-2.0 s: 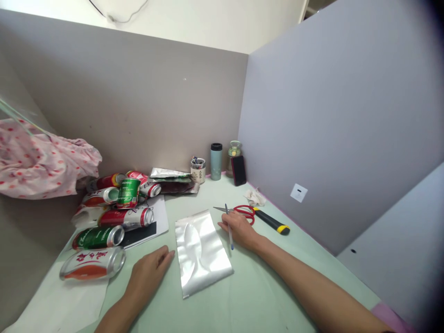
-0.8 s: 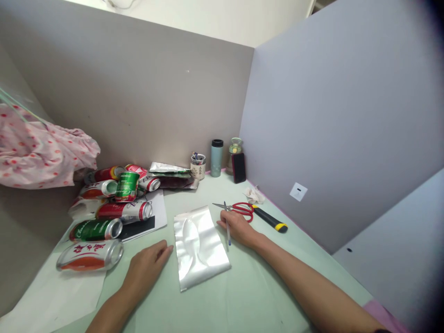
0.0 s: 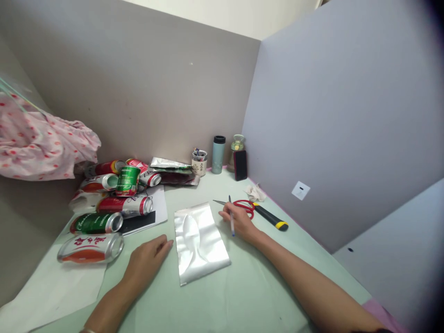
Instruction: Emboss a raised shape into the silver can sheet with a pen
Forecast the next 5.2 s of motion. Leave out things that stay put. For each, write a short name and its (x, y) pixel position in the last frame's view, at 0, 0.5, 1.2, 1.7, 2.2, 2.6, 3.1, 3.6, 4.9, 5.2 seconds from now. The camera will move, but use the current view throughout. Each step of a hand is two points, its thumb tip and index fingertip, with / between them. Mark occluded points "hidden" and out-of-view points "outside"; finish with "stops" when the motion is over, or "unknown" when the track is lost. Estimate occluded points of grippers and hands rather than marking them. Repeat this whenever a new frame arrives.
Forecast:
clear ballpoint pen with blue ends: (232, 216) (228, 217) (222, 236) stops
left hand: (171, 242)/(160, 255) (183, 243)/(180, 234) (194, 280)/(192, 236) stops
right hand: (221, 211)/(225, 216) (219, 210)/(215, 224) (207, 242)/(214, 241) (206, 241)/(213, 242) (206, 241)/(213, 242) (206, 243)/(213, 242) (206, 242)/(213, 242) (207, 242)/(214, 242) (212, 248)/(219, 242) (214, 249)/(221, 242)

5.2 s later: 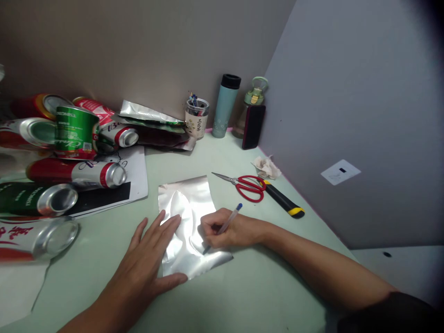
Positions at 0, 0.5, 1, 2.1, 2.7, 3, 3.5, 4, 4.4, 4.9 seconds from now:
clear ballpoint pen with blue ends: (223, 228) (224, 221) (224, 237) (226, 221) (213, 245) (206, 259) (205, 261) (214, 225) (217, 234) (220, 239)
left hand: (179, 265)/(181, 220) (182, 271)/(179, 222) (186, 274)/(190, 254) (157, 246)/(151, 224) (175, 273)/(175, 226) (175, 276)/(176, 226) unknown
right hand: (210, 245)/(221, 239) (205, 232)/(217, 226) (196, 253)/(213, 245) (201, 227)/(213, 228) (190, 258)/(192, 256) (185, 272)/(191, 268) (184, 274)/(190, 271) (192, 234)/(196, 234) (191, 241)/(200, 242) (194, 252)/(209, 249)

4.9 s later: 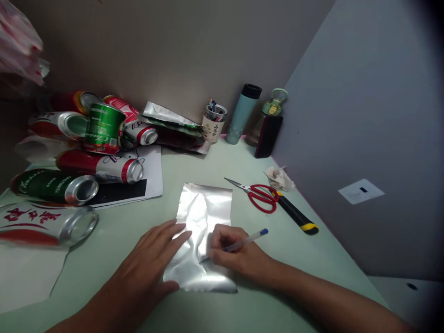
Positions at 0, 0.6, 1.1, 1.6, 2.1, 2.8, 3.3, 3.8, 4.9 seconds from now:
silver can sheet: (203, 236) (208, 239) (201, 234) (204, 235) (204, 234) (204, 235) (214, 254) (215, 256) (217, 256)
left hand: (170, 274)/(188, 237) (180, 277)/(199, 255) (180, 278)/(194, 241) (183, 272)/(197, 237) (181, 272)/(197, 237) (181, 272)/(197, 237) (179, 278)/(198, 242) (189, 281)/(201, 243) (184, 276)/(196, 240)
right hand: (208, 257)/(222, 256) (209, 254)/(224, 254) (205, 245)/(218, 247) (214, 262)/(231, 257) (215, 261)/(231, 258) (214, 255)/(231, 252) (210, 255)/(222, 255) (210, 253)/(222, 254) (208, 244)/(218, 250)

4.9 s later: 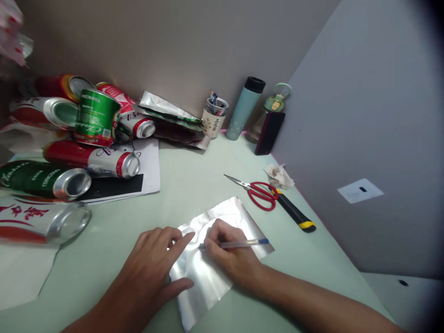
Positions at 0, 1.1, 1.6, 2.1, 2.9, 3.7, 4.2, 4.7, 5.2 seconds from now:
clear ballpoint pen with blue ends: (233, 244) (230, 261) (230, 251) (230, 255) (230, 258) (229, 259) (228, 264) (226, 267) (225, 271)
left hand: (181, 273)/(194, 237) (184, 273)/(194, 237) (183, 272)/(193, 238) (179, 287)/(194, 238) (179, 285)/(194, 238) (179, 284)/(194, 239) (178, 285)/(194, 238) (179, 282)/(194, 238) (178, 281)/(195, 237)
right hand: (207, 242)/(218, 248) (204, 247)/(213, 256) (203, 244)/(213, 252) (202, 245)/(212, 253) (202, 246)/(213, 254) (201, 247)/(210, 255) (198, 254)/(208, 259) (195, 259)/(208, 263) (194, 265)/(208, 267)

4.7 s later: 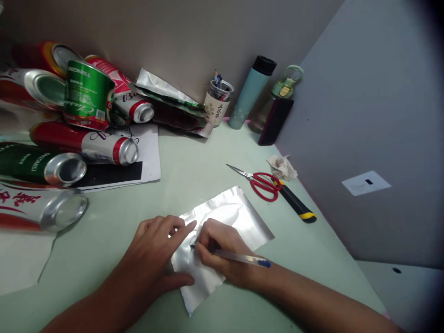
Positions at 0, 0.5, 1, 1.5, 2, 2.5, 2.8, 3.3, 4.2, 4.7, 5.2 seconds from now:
clear ballpoint pen with blue ends: (230, 255) (229, 259) (228, 263) stops
right hand: (198, 247)/(211, 252) (197, 254)/(211, 255) (195, 261)/(209, 261) (196, 265)/(209, 264) (197, 266)/(210, 265) (198, 267)/(211, 265) (198, 266)/(211, 266) (199, 267)/(212, 265) (201, 261)/(212, 261) (199, 266)/(211, 263) (198, 267)/(210, 264)

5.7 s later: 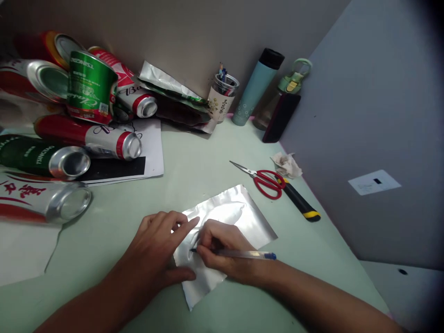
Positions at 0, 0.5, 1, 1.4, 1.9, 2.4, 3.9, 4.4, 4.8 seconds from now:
silver can sheet: (219, 240) (218, 241) (218, 241) (218, 242) (216, 242) (223, 257) (179, 237) (192, 228) (192, 229)
clear ballpoint pen with blue ends: (233, 253) (231, 258) (231, 259) (231, 261) (246, 221) (271, 225) (247, 254) (246, 270) (274, 278)
left hand: (183, 260)/(200, 222) (181, 260)/(200, 222) (182, 260)/(199, 222) (183, 262)/(198, 223) (181, 265)/(198, 221) (177, 260)/(192, 225) (168, 266)/(193, 253) (187, 258)/(191, 246) (182, 260)/(200, 232)
right hand: (200, 253)/(213, 253) (200, 252)/(211, 253) (199, 256)/(212, 256) (199, 261)/(212, 261) (225, 227)/(226, 226) (249, 215)/(237, 208) (231, 238)/(223, 238) (232, 249)/(224, 251) (235, 256)/(224, 250)

